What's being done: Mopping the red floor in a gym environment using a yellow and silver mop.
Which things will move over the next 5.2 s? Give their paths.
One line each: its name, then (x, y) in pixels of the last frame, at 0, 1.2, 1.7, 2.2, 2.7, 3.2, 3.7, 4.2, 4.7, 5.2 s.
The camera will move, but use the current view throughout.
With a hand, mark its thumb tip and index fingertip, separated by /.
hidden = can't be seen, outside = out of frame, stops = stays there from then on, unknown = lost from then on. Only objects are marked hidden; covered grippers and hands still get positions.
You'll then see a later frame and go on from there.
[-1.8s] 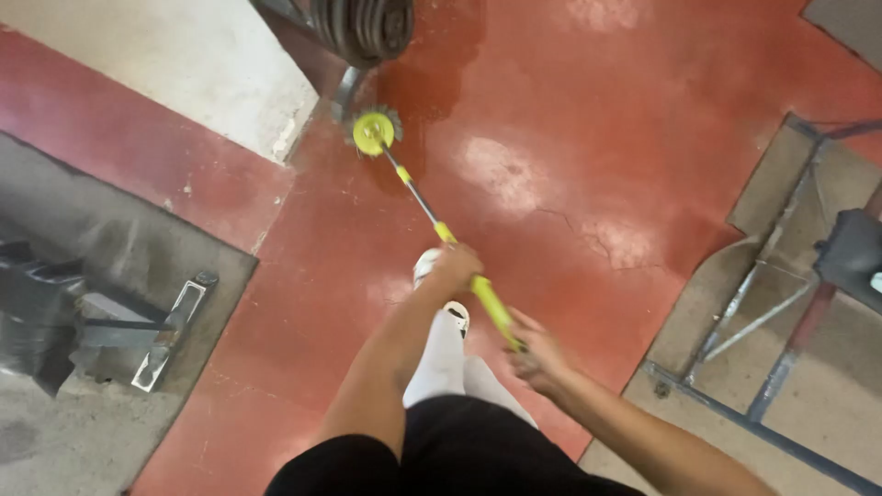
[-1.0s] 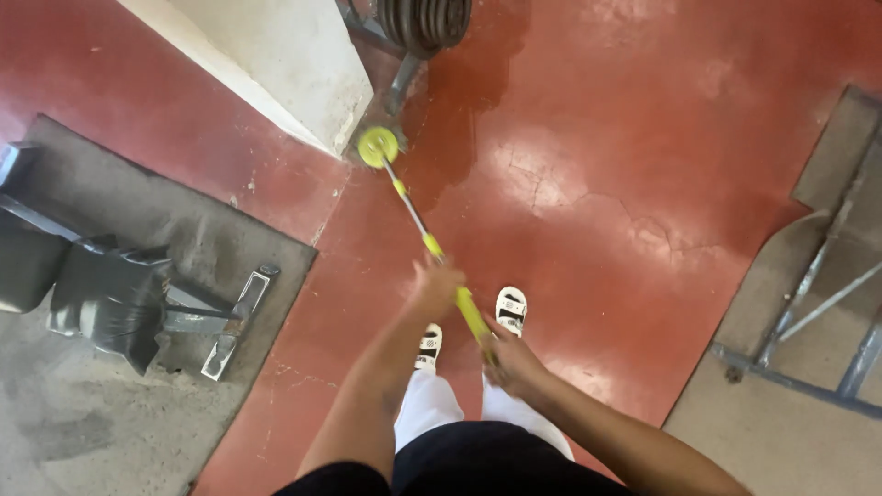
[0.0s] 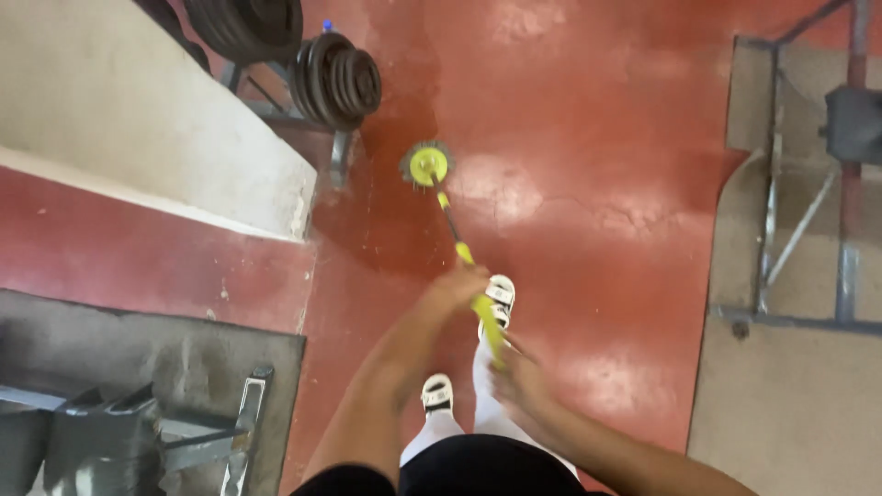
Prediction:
yellow and silver spin mop: (463, 252) (476, 192) (448, 52) (520, 76) (505, 68) outside outside (559, 9) (551, 71) (515, 5)
left hand: (484, 296)/(482, 297) (512, 248)/(505, 235) (437, 97)/(442, 92) (556, 129)/(544, 122) (522, 137)/(517, 143) (501, 28)/(495, 29) (576, 67)/(575, 71) (585, 54)/(573, 51) (591, 128)/(553, 112) (536, 61)/(514, 48)
right hand: (503, 353)/(497, 331) (522, 257)/(517, 249) (454, 113)/(453, 109) (564, 134)/(556, 132) (502, 135)/(499, 119) outside (559, 18)/(557, 13) (582, 57)/(578, 49) (606, 116)/(604, 119) (532, 53)/(530, 41)

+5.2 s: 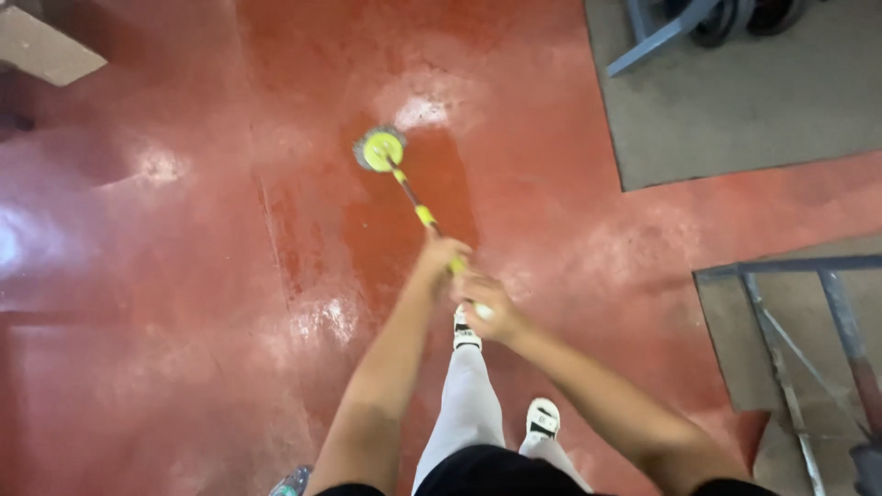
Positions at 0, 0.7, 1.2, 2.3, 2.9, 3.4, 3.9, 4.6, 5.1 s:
yellow and silver spin mop: (425, 216) (561, 272) (483, 207) (513, 160) (630, 357) (581, 93) (609, 204) (678, 329) (611, 250)
left hand: (464, 243)/(435, 224) (601, 325)/(564, 288) (515, 237)/(494, 216) (543, 199)/(512, 179) (661, 468)/(672, 436) (596, 143)/(589, 151) (637, 288)/(639, 277) (732, 431)/(730, 413) (618, 316)/(623, 303)
right hand: (467, 304)/(460, 299) (621, 394)/(614, 348) (522, 266)/(516, 249) (541, 233)/(538, 222) (647, 379)/(643, 364) (603, 139)/(592, 142) (670, 300)/(659, 288) (779, 460)/(754, 429) (659, 344)/(642, 329)

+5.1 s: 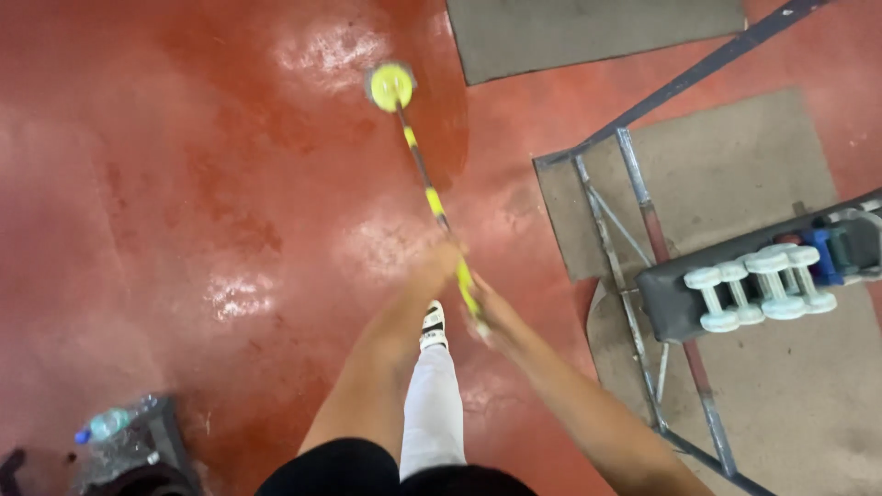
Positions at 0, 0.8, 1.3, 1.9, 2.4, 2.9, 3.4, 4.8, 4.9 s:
yellow and silver spin mop: (436, 201) (446, 280) (370, 126) (457, 321) (401, 290) (296, 133) (351, 267) (336, 365) (351, 395)
left hand: (456, 264)/(461, 252) (490, 351)/(488, 346) (408, 182)/(398, 157) (529, 385)/(504, 366) (453, 348)/(441, 339) (342, 177)/(332, 168) (403, 305)/(395, 295) (359, 423)/(365, 399) (384, 448)/(387, 432)
right hand: (474, 280)/(465, 270) (515, 400)/(513, 382) (399, 196)/(390, 200) (576, 451)/(564, 454) (471, 438)/(474, 433) (322, 200)/(315, 196) (411, 374)/(411, 378) (380, 460)/(381, 428) outside/(395, 475)

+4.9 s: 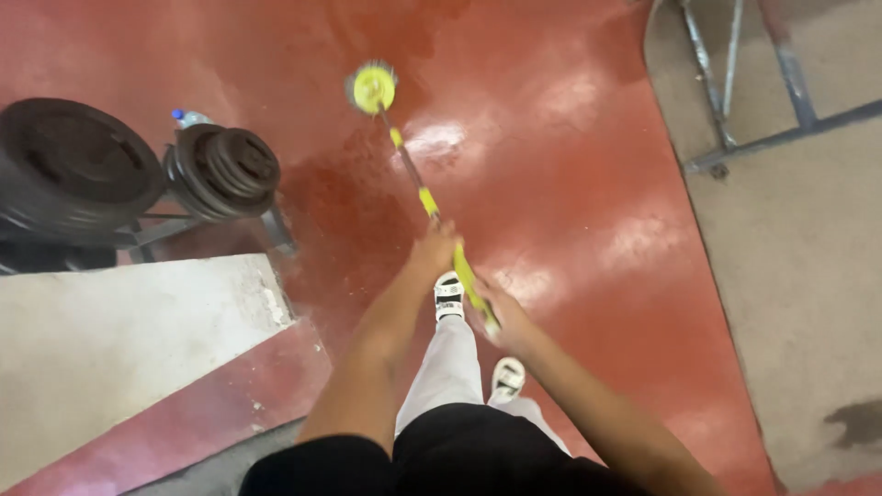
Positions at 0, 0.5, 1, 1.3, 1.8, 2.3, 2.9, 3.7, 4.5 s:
yellow and silver spin mop: (429, 201) (551, 341) (476, 174) (507, 238) (485, 185) (464, 125) (530, 109) (534, 18) (590, 193)
left hand: (459, 258)/(461, 246) (611, 439)/(608, 419) (508, 232)/(507, 212) (526, 294)/(527, 285) (503, 264)/(512, 250) (491, 184)/(494, 173) (551, 175)/(551, 159) (543, 89)/(542, 80) (601, 281)/(603, 272)
right hand: (475, 286)/(471, 266) (668, 479)/(641, 461) (520, 250)/(508, 248) (564, 343)/(548, 333) (515, 295)/(518, 265) (512, 208)/(504, 207) (552, 198)/(552, 182) (542, 101)/(548, 80) (635, 314)/(625, 307)

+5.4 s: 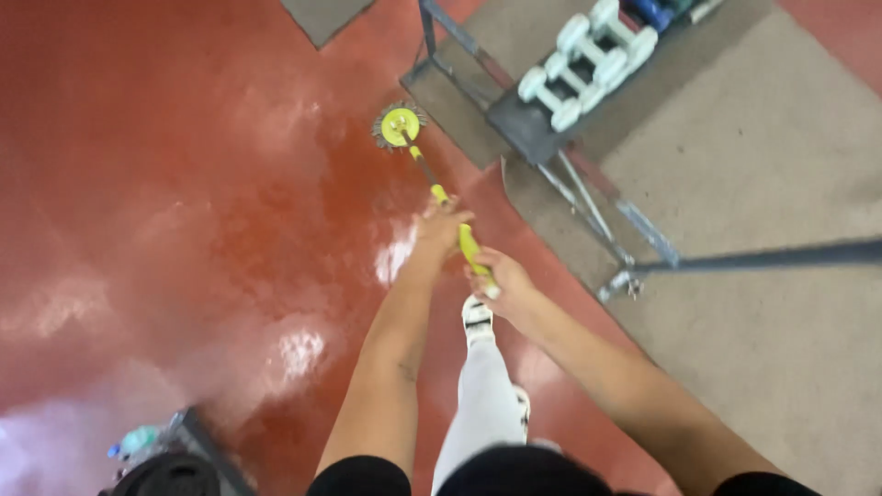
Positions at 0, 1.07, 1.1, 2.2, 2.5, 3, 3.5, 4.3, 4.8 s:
yellow and silver spin mop: (440, 194) (699, 450) (701, 454) (635, 413) (684, 483) (476, 334) (646, 484) (548, 430) outside
left hand: (464, 242)/(473, 218) outside outside (730, 495)/(717, 476) outside (523, 372)/(521, 355) outside (630, 488)/(623, 471) outside
right hand: (476, 257)/(470, 251) outside outside outside outside (565, 400)/(552, 395) outside outside outside

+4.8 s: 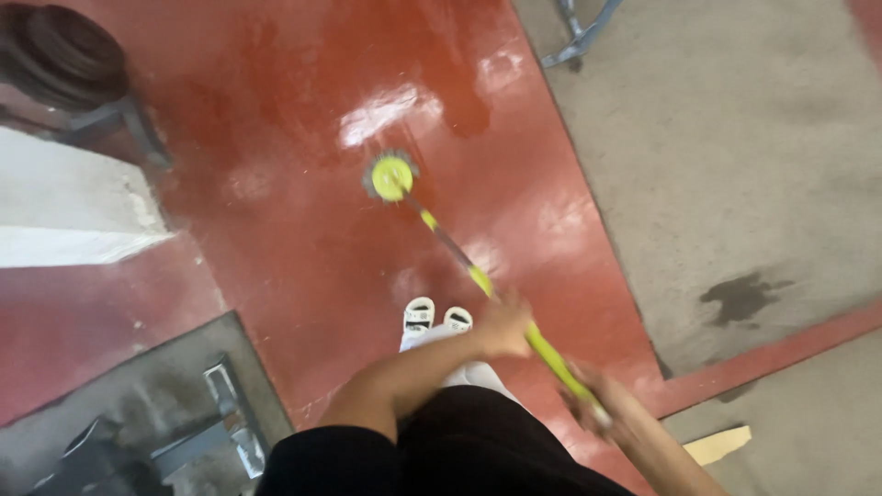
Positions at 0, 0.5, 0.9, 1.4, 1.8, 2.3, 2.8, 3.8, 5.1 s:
yellow and silver spin mop: (481, 280) (404, 234) (434, 280) (408, 302) (324, 263) (380, 355) (256, 266) (332, 327) (384, 374)
left hand: (528, 348)/(526, 322) (469, 322)/(469, 314) (512, 381)/(517, 363) (493, 408)/(497, 386) (393, 337)/(392, 323) (482, 448)/(479, 421) (318, 295)/(314, 292) (414, 393)/(411, 378) (461, 412)/(450, 409)
right hand: (574, 361)/(560, 363) (460, 303)/(457, 313) (520, 354)/(512, 369) (500, 381)/(492, 400) (387, 318)/(383, 329) (478, 421)/(474, 449) (330, 304)/(326, 316) (418, 367)/(416, 381) (461, 421)/(464, 430)

